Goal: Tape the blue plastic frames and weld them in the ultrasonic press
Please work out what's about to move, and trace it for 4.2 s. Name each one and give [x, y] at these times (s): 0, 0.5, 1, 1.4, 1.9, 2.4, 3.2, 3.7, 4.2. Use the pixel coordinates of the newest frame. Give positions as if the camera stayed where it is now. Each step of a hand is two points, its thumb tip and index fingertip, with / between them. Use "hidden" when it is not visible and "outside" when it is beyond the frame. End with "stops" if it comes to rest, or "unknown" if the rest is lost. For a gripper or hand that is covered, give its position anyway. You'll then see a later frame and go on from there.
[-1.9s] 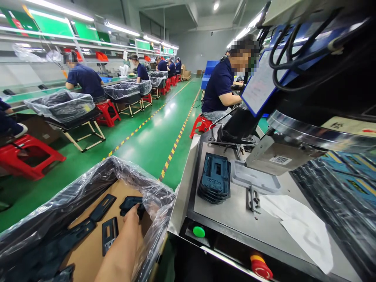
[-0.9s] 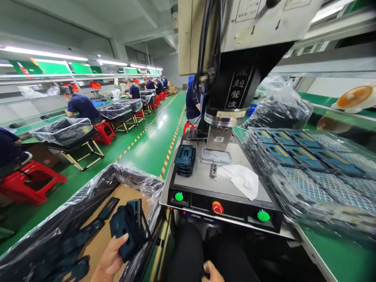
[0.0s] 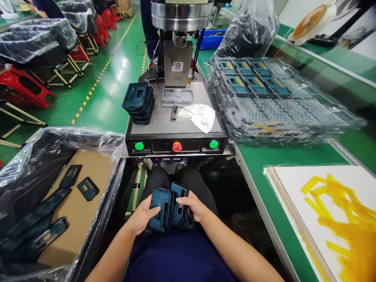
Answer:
bunch of blue plastic frames: [170, 209] [167, 205] [171, 199] [167, 201] [166, 208] [166, 205] [159, 190] [152, 196] [155, 202]
left hand: [162, 207]/[164, 193] [156, 203]/[159, 191] [154, 197]/[154, 188] [156, 192]/[159, 184] [145, 190]/[160, 188] [160, 194]/[162, 190] [146, 191]/[153, 184] [155, 197]/[151, 185] [158, 212]/[156, 188]
right hand: [177, 200]/[173, 188] [176, 198]/[172, 187] [186, 188]/[178, 182] [172, 196]/[170, 183] [167, 197]/[168, 185] [170, 190]/[172, 190] [168, 194]/[171, 191] [164, 215]/[174, 220] [167, 204]/[163, 192]

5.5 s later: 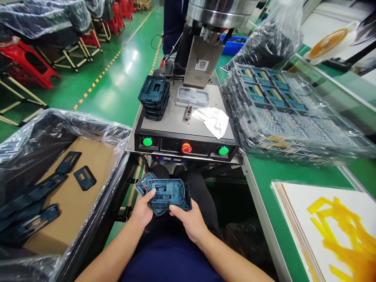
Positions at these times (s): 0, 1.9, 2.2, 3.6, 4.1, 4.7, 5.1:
bunch of blue plastic frames: [164, 195] [162, 210] [166, 222] [170, 217] [163, 210] [161, 203] [162, 204]
left hand: [156, 189]/[155, 182] [161, 198]/[167, 198] unknown
right hand: [171, 205]/[174, 201] [173, 206]/[174, 183] [173, 198]/[168, 182] [175, 188]/[166, 182] [163, 230]/[167, 190] [171, 211]/[168, 193] [171, 210]/[171, 192]

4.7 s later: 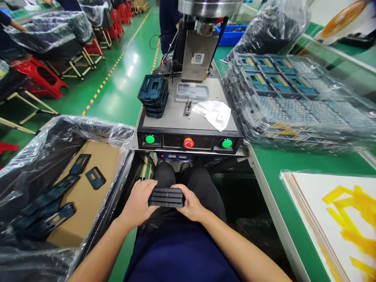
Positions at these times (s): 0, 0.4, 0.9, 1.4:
bunch of blue plastic frames: [166, 197] [168, 198] [170, 204] [173, 201]
left hand: [158, 204]/[160, 184] [158, 205]/[159, 187] [164, 209]/[171, 190] [171, 221]/[165, 184]
right hand: [177, 205]/[172, 188] [177, 205]/[176, 187] [170, 208]/[168, 187] [179, 203]/[174, 186]

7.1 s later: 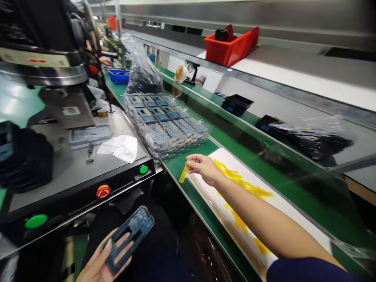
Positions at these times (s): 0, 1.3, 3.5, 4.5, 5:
single blue plastic frame: [130, 239] [109, 236] [83, 131] [88, 130] [88, 130]
yellow tape strip: [184, 173] [110, 244] [78, 134] [82, 134] hidden
left hand: [117, 241]/[116, 227] [104, 250]/[102, 232] [47, 254]/[48, 246] [27, 250]/outside [20, 262]/[13, 265]
right hand: [186, 162]/[187, 159] [129, 237]/[116, 210] [85, 138]/[88, 134] [134, 200]/[137, 188] unknown

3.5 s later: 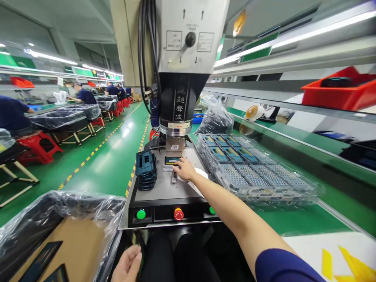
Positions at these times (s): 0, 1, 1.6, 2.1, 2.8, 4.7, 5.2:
single blue plastic frame: [173, 161] [176, 161] [176, 161] [176, 161] [174, 159] [164, 271] outside
yellow tape strip: [172, 163] [174, 163] hidden hidden [172, 160] hidden outside
left hand: [142, 249]/[137, 242] [132, 235]/[124, 220] [119, 241]/[115, 241] [119, 241]/[115, 241] [119, 242]/[114, 240] [125, 248]/[122, 240] outside/[163, 279]
right hand: [174, 166]/[175, 163] [197, 243]/[200, 230] unknown

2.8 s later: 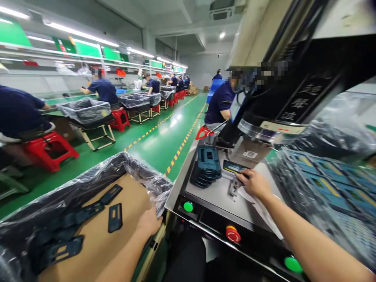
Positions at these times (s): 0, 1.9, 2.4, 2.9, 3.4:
single blue plastic frame: [236, 168] outside outside outside outside
yellow tape strip: [234, 168] hidden outside outside outside
left hand: [160, 218]/[156, 213] [168, 229]/[165, 220] outside outside/[191, 271] [201, 279]/[197, 269]
right hand: [236, 174]/[238, 174] outside unknown

